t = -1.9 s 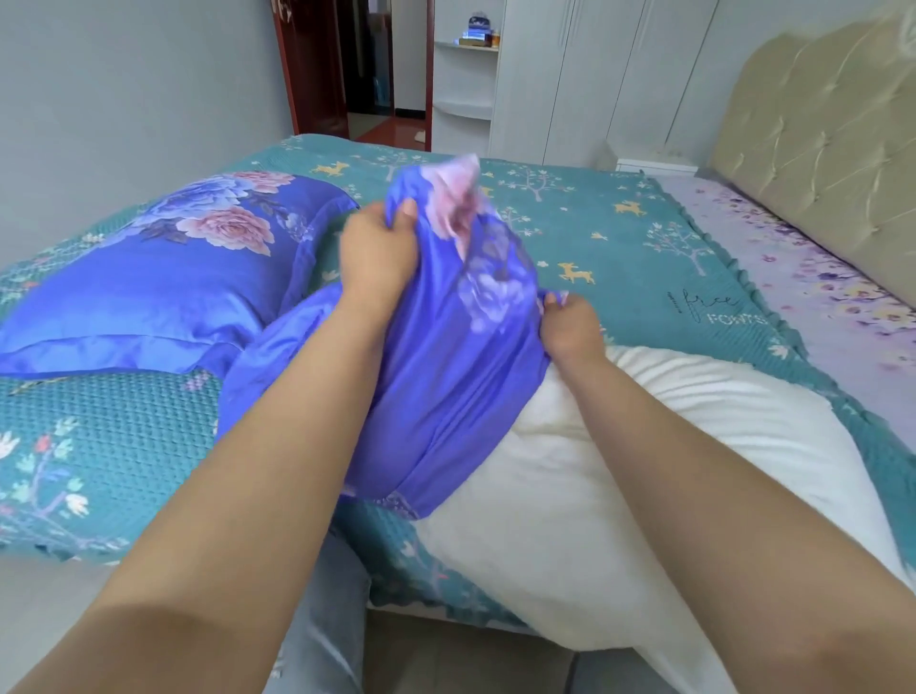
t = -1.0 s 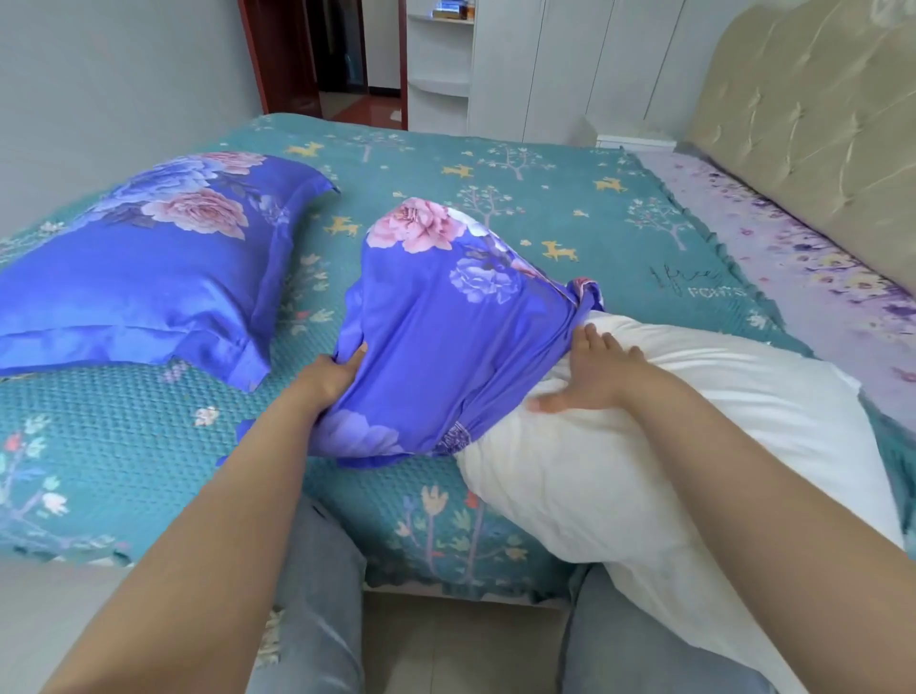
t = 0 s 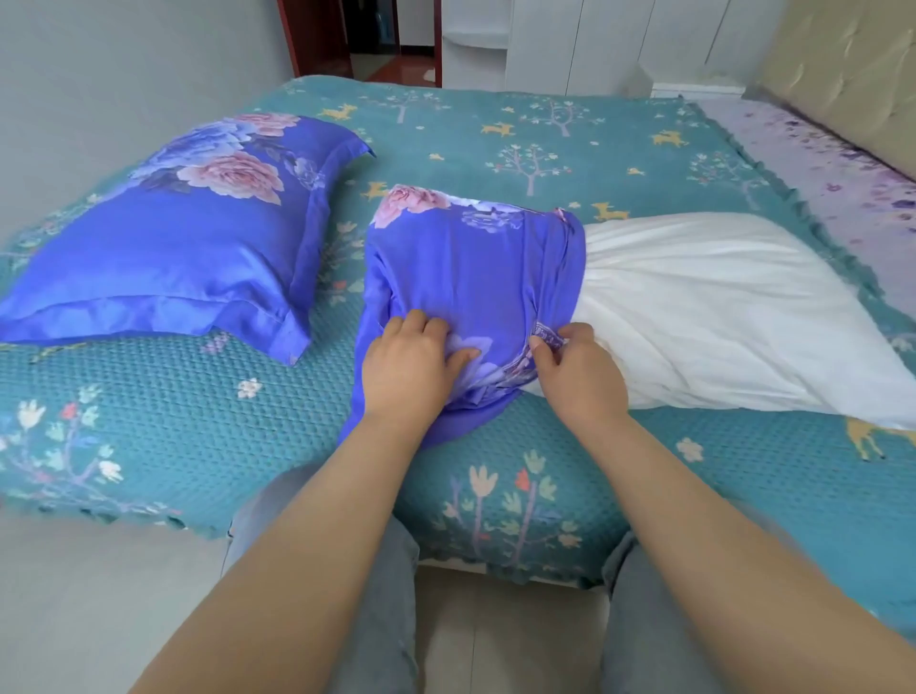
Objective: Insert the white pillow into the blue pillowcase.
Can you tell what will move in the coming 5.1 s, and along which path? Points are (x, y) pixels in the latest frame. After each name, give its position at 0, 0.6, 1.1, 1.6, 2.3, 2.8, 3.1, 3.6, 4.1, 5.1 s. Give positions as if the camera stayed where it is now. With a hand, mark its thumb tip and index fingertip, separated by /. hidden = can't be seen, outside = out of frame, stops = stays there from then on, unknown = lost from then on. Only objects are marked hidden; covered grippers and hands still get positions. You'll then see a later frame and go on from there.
blue floral pillowcase: (472, 293) (494, 252) (461, 291) (486, 307) (499, 304) (528, 308) (512, 335) (495, 320) (510, 325) (518, 329)
white pillow: (701, 315) (709, 309) (682, 311) (714, 312) (745, 312) (800, 307) (787, 339) (734, 334) (717, 330) (726, 333)
left hand: (473, 356)/(438, 352) (505, 297)/(492, 306) (492, 366)/(469, 345) (455, 335)/(449, 315) (385, 285)/(374, 305) (365, 310)/(324, 296) (463, 339)/(438, 334) (466, 323)/(462, 345) (425, 362)/(403, 353) (469, 347)/(467, 358)
right hand: (539, 336)/(564, 334) (509, 342)/(525, 311) (515, 336)/(517, 335) (601, 298)/(600, 301) (625, 363)/(618, 360) (719, 331)/(716, 338) (583, 339)/(599, 308) (454, 418)/(442, 381) (451, 354)/(479, 376) (443, 399)/(438, 404)

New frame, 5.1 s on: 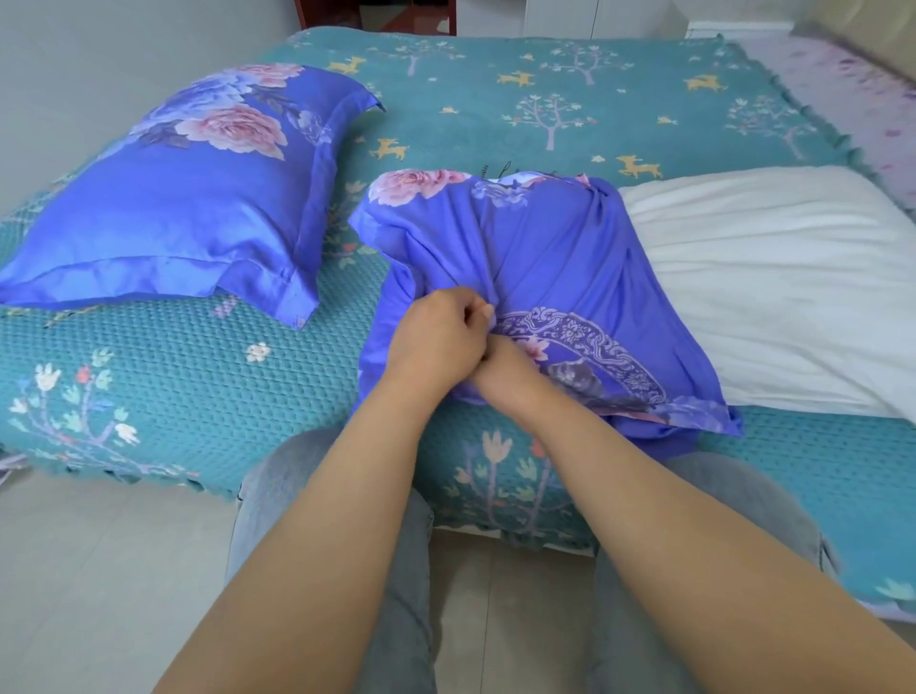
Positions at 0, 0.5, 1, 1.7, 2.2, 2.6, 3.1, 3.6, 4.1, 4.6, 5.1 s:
blue floral pillowcase: (537, 286) (535, 292) (544, 278) (506, 290) (550, 276) (533, 300) (578, 308) (574, 308) (577, 306) (572, 310) (579, 297)
white pillow: (773, 286) (774, 287) (802, 288) (822, 292) outside (905, 307) (885, 306) (872, 306) (881, 303) (870, 306) (888, 307)
left hand: (483, 306)/(481, 319) (395, 315)/(369, 344) (361, 248)/(363, 283) (365, 285)/(362, 315) (324, 274)/(326, 300) (383, 280)/(329, 270) (476, 298)/(469, 319) (441, 347)/(460, 329) (443, 335)/(427, 354) (433, 357)/(407, 378) (395, 262)/(411, 274)
right hand: (456, 361)/(450, 367) (464, 315)/(475, 342) (495, 322)/(504, 317) (616, 290)/(634, 294) (761, 245)/(767, 238) (625, 287)/(694, 238) (436, 379)/(473, 383) (461, 400)/(466, 421) (442, 377)/(459, 392) (477, 389)/(477, 393) (547, 357)/(542, 360)

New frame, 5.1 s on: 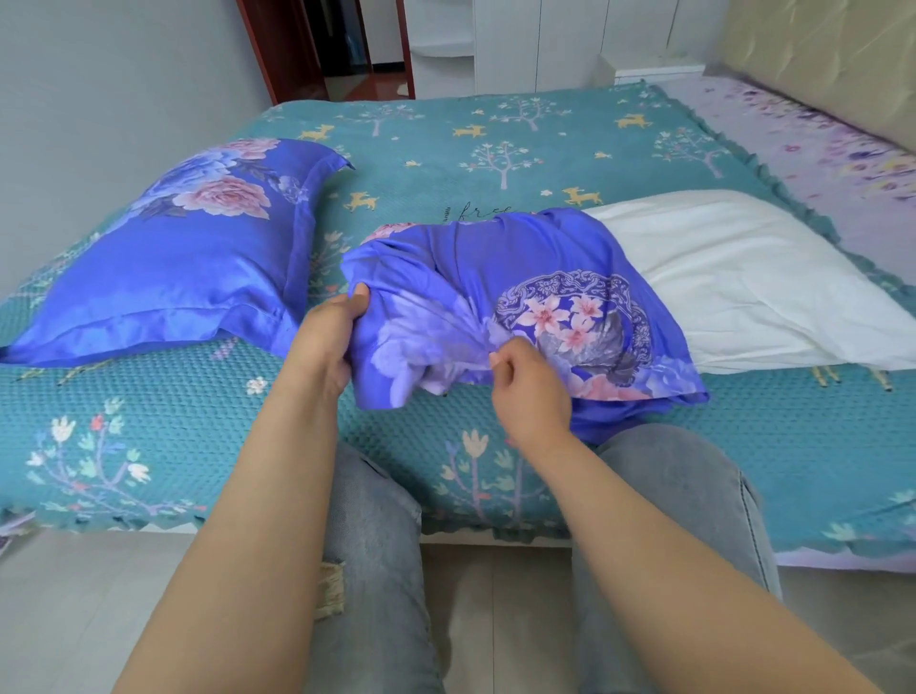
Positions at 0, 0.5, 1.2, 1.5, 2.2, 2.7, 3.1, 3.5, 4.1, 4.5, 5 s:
blue floral pillowcase: (522, 303) (507, 293) (494, 325) (502, 317) (494, 326) (496, 307) (510, 305) (504, 325) (486, 341) (490, 331) (461, 174)
white pillow: (744, 282) (734, 279) (703, 275) (696, 275) (743, 281) (757, 287) (777, 274) (768, 286) (683, 234) (711, 242) (711, 119)
left hand: (369, 291)/(383, 299) (373, 320)/(360, 343) (380, 271)/(368, 303) (454, 330)/(402, 369) (409, 329)/(372, 338) (367, 280)/(364, 289) (332, 286)/(324, 307) (366, 300)/(357, 282) (412, 291)/(399, 323) (392, 274)/(396, 289) (401, 232)/(379, 198)
right hand: (503, 355)/(500, 359) (467, 307)/(488, 302) (507, 287)/(515, 301) (502, 298)/(517, 304) (602, 300)/(635, 286) (630, 323)/(634, 336) (695, 291)/(703, 303) (603, 270)/(630, 261) (490, 236)/(530, 242) (517, 219)/(533, 227) (531, 172)/(543, 163)

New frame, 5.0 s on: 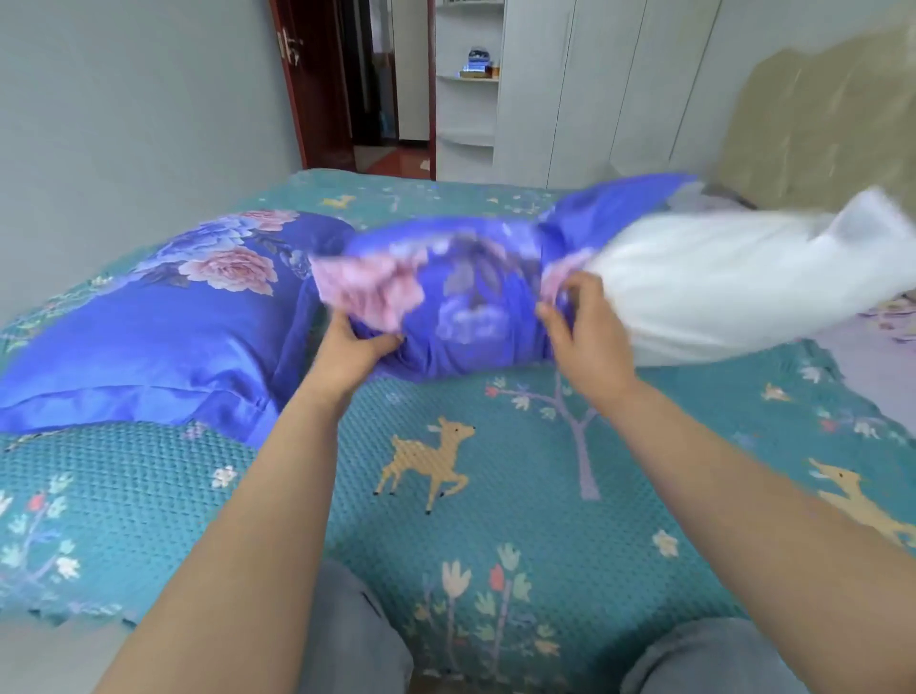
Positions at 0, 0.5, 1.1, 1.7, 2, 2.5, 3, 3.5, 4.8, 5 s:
blue floral pillowcase: (472, 293) (476, 404) (439, 412) (449, 411) (459, 409) (463, 414) (456, 416) (458, 418) (461, 415) (458, 410)
white pillow: (730, 283) (734, 402) (671, 398) (661, 396) (659, 398) (659, 398) (659, 401) stops
left hand: (404, 340)/(387, 305) (316, 407)/(326, 395) (405, 410)/(364, 418) (388, 415)/(375, 437) (415, 401)/(407, 426) (416, 388)/(394, 408) (404, 419)/(390, 440) (410, 427)/(388, 454) (388, 451)/(377, 451) (381, 429)/(368, 435)
right hand: (544, 302)/(557, 293) (562, 400)/(587, 418) (432, 446)/(459, 411) (425, 474)/(436, 419) (391, 507)/(418, 462) (418, 461)/(429, 468) (444, 437)/(453, 452) (419, 483)/(425, 449) (419, 497)/(421, 471) (424, 483)/(418, 457)

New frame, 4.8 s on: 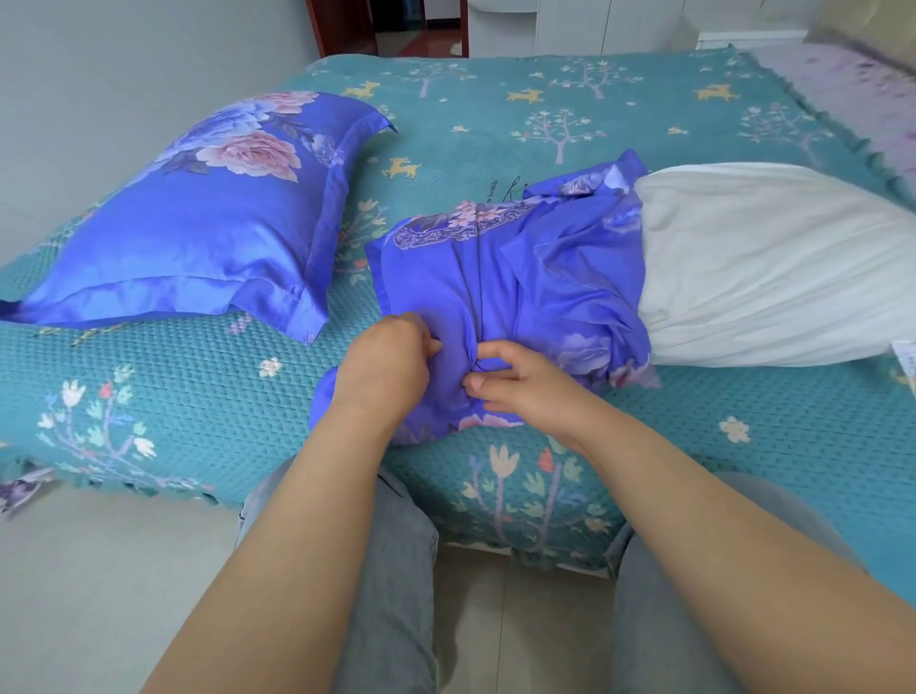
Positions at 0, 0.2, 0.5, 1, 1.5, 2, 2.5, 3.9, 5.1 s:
blue floral pillowcase: (508, 293) (504, 286) (507, 273) (500, 285) (505, 280) (503, 279) (511, 284) (501, 288) (504, 285)
white pillow: (766, 265) (764, 263) (760, 262) (744, 263) (748, 262) (750, 263) (755, 263) (742, 264) (738, 266)
left hand: (429, 333)/(418, 335) (420, 309)/(407, 317) (426, 313)/(427, 306) (446, 324)/(449, 316) (394, 310)/(378, 315) (444, 302)/(435, 303) (487, 284)/(486, 290) (403, 352)/(384, 379) (414, 331)/(366, 337)
right hand: (464, 379)/(466, 353) (469, 364)/(462, 338) (464, 333)/(445, 306) (432, 360)/(452, 375) (491, 293)/(494, 312) (456, 328)/(478, 299) (486, 310)/(483, 328) (450, 352)/(452, 354) (452, 334)/(458, 322)

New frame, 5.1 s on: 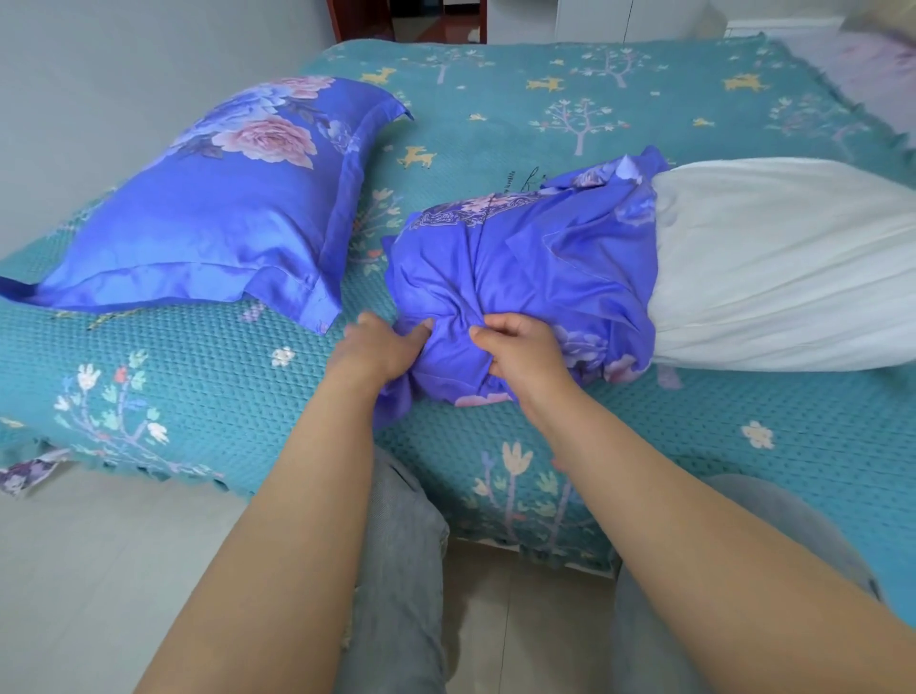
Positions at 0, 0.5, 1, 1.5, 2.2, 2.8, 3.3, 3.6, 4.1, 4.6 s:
blue floral pillowcase: (522, 279) (526, 282) (540, 287) (520, 265) (540, 309) (539, 312) (551, 317) (512, 278) (535, 307) (516, 311)
white pillow: (773, 265) (823, 264) (897, 269) (899, 275) outside (861, 266) (854, 273) (852, 271) (864, 285) (875, 287)
left hand: (429, 323)/(380, 329) (410, 324)/(423, 332) (402, 324)/(407, 329) (371, 270)/(384, 272) (413, 263)/(397, 249) (502, 216)/(480, 241) (538, 214)/(522, 219) (638, 218)/(622, 238) (421, 249)/(387, 260) (452, 358)/(422, 293)
right hand: (469, 328)/(475, 316) (589, 255)/(602, 262) (635, 280)/(674, 281) (707, 203)/(682, 221) (690, 351)/(710, 329) (616, 243)/(645, 246) (632, 258)/(629, 246) (625, 263)/(605, 279) (694, 249)/(682, 251) (594, 381)/(645, 332)

